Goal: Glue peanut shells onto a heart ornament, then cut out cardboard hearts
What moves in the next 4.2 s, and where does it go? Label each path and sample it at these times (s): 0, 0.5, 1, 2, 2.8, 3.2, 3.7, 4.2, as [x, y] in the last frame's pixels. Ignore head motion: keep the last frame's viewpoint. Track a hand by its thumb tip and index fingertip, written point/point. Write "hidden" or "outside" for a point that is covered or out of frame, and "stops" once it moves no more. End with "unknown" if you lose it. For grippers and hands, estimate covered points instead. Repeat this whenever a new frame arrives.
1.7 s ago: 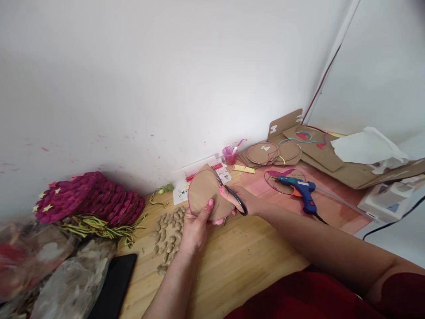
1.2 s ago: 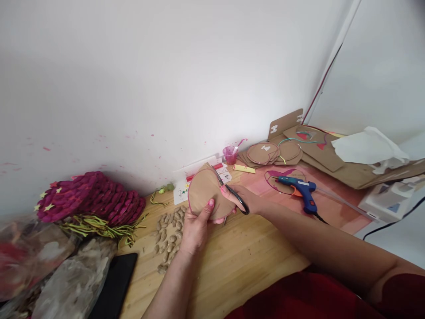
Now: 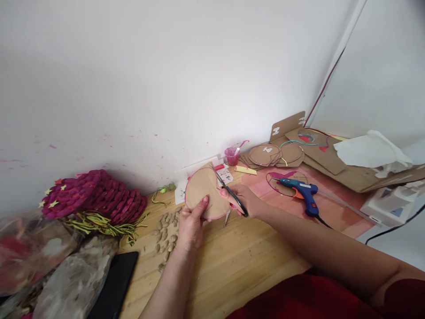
cardboard heart cutout: [205, 192] [208, 193] [207, 193] [201, 191] [200, 192] [200, 192] [198, 191] [194, 191]
left hand: [210, 198]/[207, 194] [213, 199]/[211, 197] [211, 199]/[207, 195] [197, 193]/[193, 187] [199, 194]/[196, 186] [198, 194]/[195, 186] [193, 193]/[192, 186] [186, 191]/[186, 188]

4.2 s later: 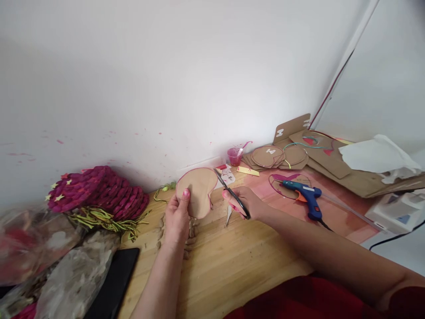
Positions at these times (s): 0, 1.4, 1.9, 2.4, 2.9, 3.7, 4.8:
cardboard heart cutout: [197, 191] [195, 192] [195, 193] [195, 194] [192, 194] [193, 197] [197, 200]
left hand: [189, 190]/[189, 187] [184, 188]/[185, 190] [184, 189]/[184, 192] [186, 189]/[185, 188] [183, 188]/[181, 191] [185, 190]/[182, 193] [189, 192]/[185, 194]

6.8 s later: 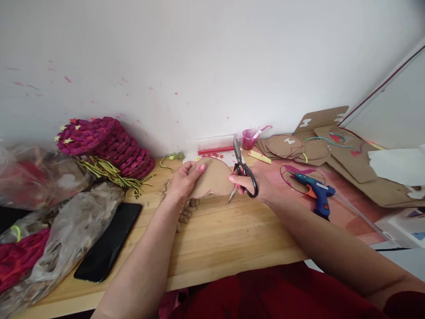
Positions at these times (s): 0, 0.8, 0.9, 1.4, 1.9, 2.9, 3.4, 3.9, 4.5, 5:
cardboard heart cutout: [211, 176] [194, 156] [198, 159] [203, 162] stops
black-handled scissors: [242, 168] [233, 190] [235, 191] [234, 193] [232, 192] stops
left hand: [207, 165]/[200, 169] [185, 154]/[182, 155] [189, 156]/[185, 156] [195, 158]/[190, 159] [195, 158]/[191, 157] [196, 159]/[194, 157] stops
right hand: [226, 176]/[235, 181] [223, 199]/[243, 199] [223, 200]/[241, 201] [223, 201]/[238, 205] [221, 203]/[242, 199] [222, 203]/[240, 204] [220, 202]/[240, 206] [220, 202]/[238, 206] stops

